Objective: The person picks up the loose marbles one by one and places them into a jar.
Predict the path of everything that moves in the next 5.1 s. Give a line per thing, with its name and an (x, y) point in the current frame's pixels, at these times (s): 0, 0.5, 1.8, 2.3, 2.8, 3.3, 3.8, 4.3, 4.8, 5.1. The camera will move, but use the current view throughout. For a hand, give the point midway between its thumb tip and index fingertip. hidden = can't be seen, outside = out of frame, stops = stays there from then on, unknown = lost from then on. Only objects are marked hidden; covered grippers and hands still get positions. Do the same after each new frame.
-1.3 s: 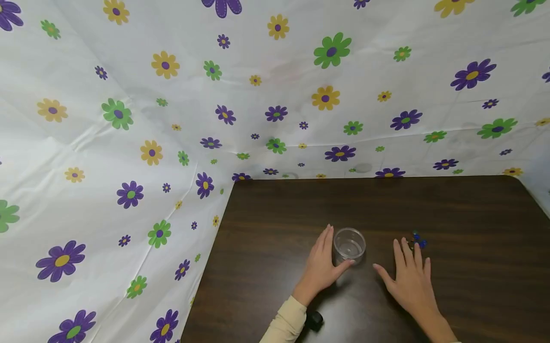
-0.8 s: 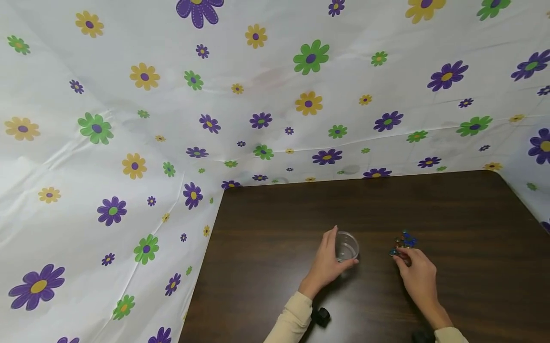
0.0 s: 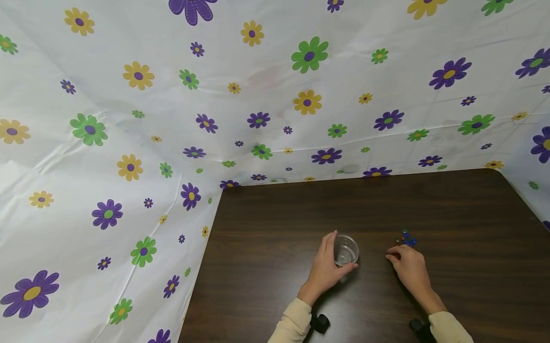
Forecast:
teal glass marble: (388, 253) (387, 255) (384, 246) (375, 241) (357, 242) (350, 244) stops
right hand: (393, 258) (392, 260) (390, 248) (381, 241) (363, 243) (355, 246) stops

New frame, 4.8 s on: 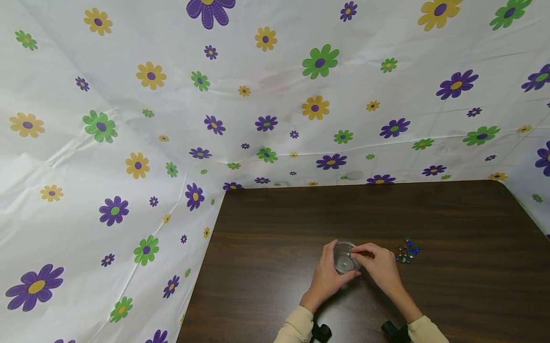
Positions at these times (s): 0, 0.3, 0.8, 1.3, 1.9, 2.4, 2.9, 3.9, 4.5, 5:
right hand: (357, 254) (356, 254) (356, 254) (357, 252) (373, 249) (387, 252) (394, 255) (403, 257) stops

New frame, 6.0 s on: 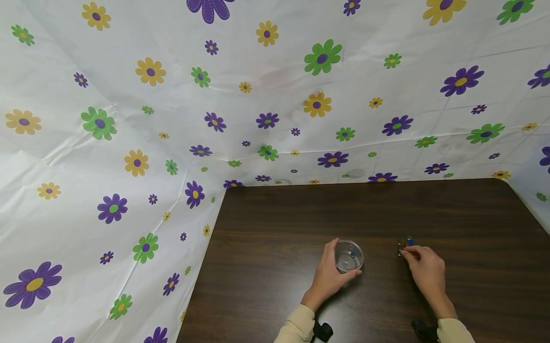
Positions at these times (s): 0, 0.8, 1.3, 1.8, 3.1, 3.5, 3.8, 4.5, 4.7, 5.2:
dark green glass marble: (401, 251) (396, 238) (374, 238) (360, 242) (349, 249) (350, 250) (349, 264) (349, 264) hidden hidden
right hand: (408, 254) (404, 239) (381, 239) (368, 242) (355, 252) (356, 250) (356, 250) (363, 248) (364, 247) (371, 247)

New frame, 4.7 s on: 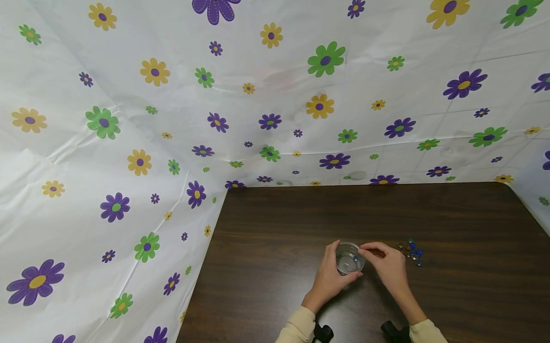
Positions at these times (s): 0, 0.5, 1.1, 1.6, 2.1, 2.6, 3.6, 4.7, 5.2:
right hand: (365, 249) (372, 249) (386, 250) (399, 252) (416, 253) (431, 258) stops

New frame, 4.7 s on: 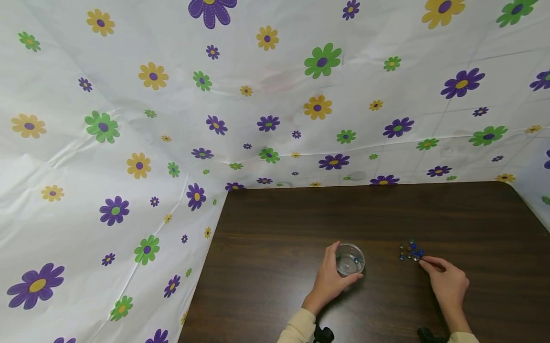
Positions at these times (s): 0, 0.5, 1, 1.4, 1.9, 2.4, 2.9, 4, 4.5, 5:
blue glass marble: (421, 260) (422, 259) (418, 253) (406, 247) (385, 243) (372, 243) (362, 245) (350, 251) stops
right hand: (432, 263) (432, 262) (429, 256) (414, 250) (391, 244) (378, 244) (369, 247) (357, 252) stops

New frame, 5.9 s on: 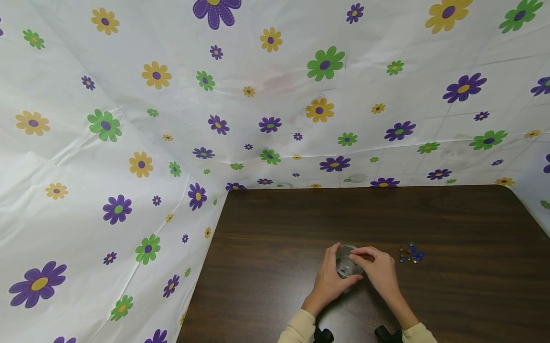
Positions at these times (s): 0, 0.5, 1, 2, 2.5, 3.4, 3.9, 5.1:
right hand: (356, 254) (356, 254) (360, 252) (381, 249) (395, 250) (418, 259) (422, 261) (422, 262)

